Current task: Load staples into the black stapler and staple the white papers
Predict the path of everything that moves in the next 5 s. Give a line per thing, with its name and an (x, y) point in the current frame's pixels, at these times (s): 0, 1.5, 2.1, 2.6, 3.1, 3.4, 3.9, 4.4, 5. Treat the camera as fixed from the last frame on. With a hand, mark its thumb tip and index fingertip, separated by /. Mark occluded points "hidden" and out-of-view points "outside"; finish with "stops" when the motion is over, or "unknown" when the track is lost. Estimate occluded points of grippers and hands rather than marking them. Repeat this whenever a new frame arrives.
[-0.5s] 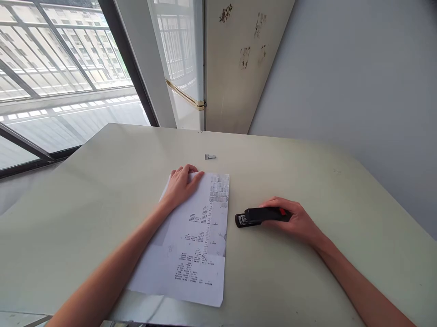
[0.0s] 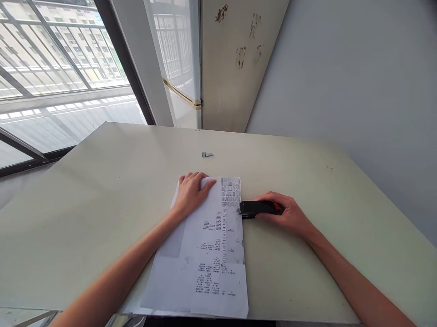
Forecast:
black stapler: (262, 209) (253, 209) (252, 209) (251, 208) (251, 209) (251, 209) (251, 209) (251, 209) (248, 210)
white printed papers: (203, 243) (211, 252) stops
left hand: (214, 179)/(210, 183) (239, 249)/(248, 223) stops
right hand: (257, 215)/(256, 205) (240, 186)/(232, 185) (239, 186)/(231, 186) (240, 186)/(232, 186) (239, 188)/(233, 187) (239, 189)/(233, 187) (239, 189)/(233, 187) (242, 187)/(233, 186) (239, 190)/(233, 186)

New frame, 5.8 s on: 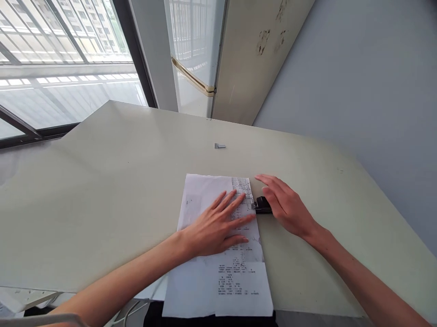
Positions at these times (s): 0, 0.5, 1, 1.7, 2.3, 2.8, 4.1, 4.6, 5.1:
black stapler: (269, 206) (272, 201) (276, 192) (277, 192) (273, 204) hidden (256, 185) (254, 186) (253, 188)
white printed papers: (218, 243) (197, 232) (195, 226) (196, 225) (177, 227) (301, 265) (341, 212) stops
left hand: (247, 241)/(258, 216) (196, 208)/(201, 181) (181, 164)/(180, 153) (186, 172)/(173, 168) (161, 148)/(155, 154) (252, 153)/(239, 167) (238, 191)/(236, 177) (207, 152)/(207, 157) (204, 152)/(210, 159)
right hand: (266, 189)/(253, 179) (277, 205)/(273, 195) (277, 197)/(276, 186) (277, 197)/(275, 189) (287, 202)/(280, 188) (339, 198)/(302, 199) (293, 180)/(280, 174) (275, 175)/(263, 174) (253, 192)/(251, 185)

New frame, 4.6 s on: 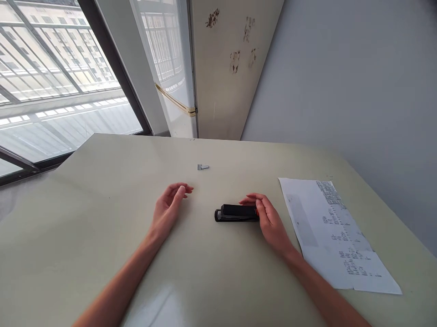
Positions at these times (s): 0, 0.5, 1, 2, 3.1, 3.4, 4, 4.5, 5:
black stapler: (238, 213) (236, 216) (226, 243) (236, 222) (238, 217) (237, 218) (237, 223) (277, 204) (277, 211)
strip of staples: hidden hidden hidden (198, 168) (186, 165) stops
left hand: (185, 186)/(188, 188) (181, 187)/(191, 190) (191, 197)/(202, 197) (200, 174)/(201, 166) (220, 233)/(227, 211) (220, 227)/(227, 211) (214, 229)/(216, 211) (211, 225)/(213, 207) (211, 218)/(212, 214)
right hand: (258, 200)/(247, 198) (237, 221)/(236, 211) (229, 232)/(223, 227) (236, 222)/(236, 208) (238, 221)/(235, 208) (237, 221)/(236, 208) (239, 228)/(237, 211) (271, 211)/(274, 204) (272, 215)/(274, 208)

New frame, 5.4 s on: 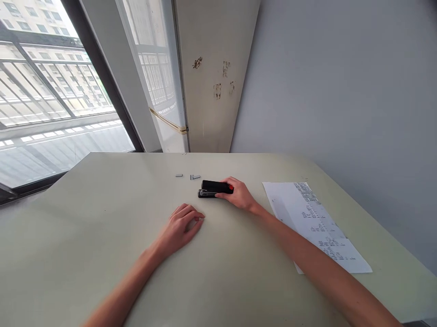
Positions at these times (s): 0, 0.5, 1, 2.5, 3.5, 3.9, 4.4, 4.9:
black stapler: (216, 189) (239, 179) (200, 184) (185, 180) (185, 180) (177, 188) (171, 194) (171, 194)
white printed papers: (309, 223) (309, 223) (309, 223) (302, 223) (192, 257) (182, 263) (180, 261) (174, 270)
left hand: (201, 220)/(205, 220) (200, 220)/(204, 221) (201, 220)/(202, 224) (202, 217)/(203, 220) (196, 230)/(199, 211) (187, 236)/(193, 217) (183, 234)/(190, 220) (178, 230)/(185, 224)
right hand: (216, 194)/(218, 187) (238, 185)/(241, 180) (200, 190)/(204, 182) (321, 230)/(317, 212) (208, 214)/(209, 192) (183, 191)/(178, 184) (183, 181)/(177, 174) (186, 183)/(182, 181)

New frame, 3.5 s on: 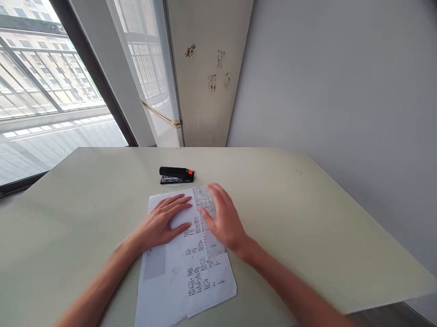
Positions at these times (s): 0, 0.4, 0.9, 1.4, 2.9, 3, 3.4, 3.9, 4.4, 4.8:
black stapler: (177, 175) (169, 184) (163, 189) stops
white printed papers: (184, 253) (175, 259) (173, 256) (168, 262) stops
strip of staples: (172, 171) (172, 171) (172, 171) (177, 174) (308, 194) (308, 194) (306, 196) (303, 200) stops
left hand: (189, 225)/(193, 206) (180, 232)/(186, 212) (176, 230)/(183, 216) (171, 226)/(178, 220) (178, 225)/(183, 219) stops
right hand: (201, 209)/(202, 186) (176, 186)/(170, 179) (176, 177)/(170, 169) (179, 178)/(175, 177) (302, 191)/(299, 190) (303, 192)/(300, 190) (303, 194)/(298, 187) (186, 191)/(184, 183) (280, 193)/(284, 183) (303, 201)/(299, 193)

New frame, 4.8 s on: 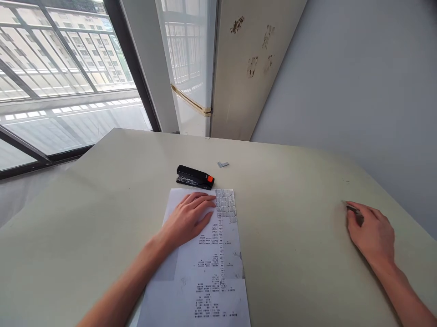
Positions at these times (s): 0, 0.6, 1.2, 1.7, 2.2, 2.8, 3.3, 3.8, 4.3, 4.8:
black stapler: (195, 177) (195, 177) (196, 177) (235, 181) (303, 227) (298, 229) (296, 229) (295, 229) (297, 230) (301, 230)
left hand: (211, 213)/(217, 209) (211, 213)/(217, 210) (201, 179)/(199, 170) (243, 186)/(236, 176) (309, 235)/(303, 224) (242, 235)/(243, 207) (233, 234)/(235, 207) (233, 233)/(236, 207) (242, 232)/(245, 209) (275, 228)/(273, 226)
right hand: (350, 213)/(344, 202) (355, 214)/(349, 206) (353, 210)/(355, 203) (328, 211)/(323, 204) (322, 211)/(309, 207) (320, 214)/(302, 215) (317, 217)/(300, 217) (319, 217)/(298, 212) (306, 234)/(297, 222) (304, 235)/(299, 228)

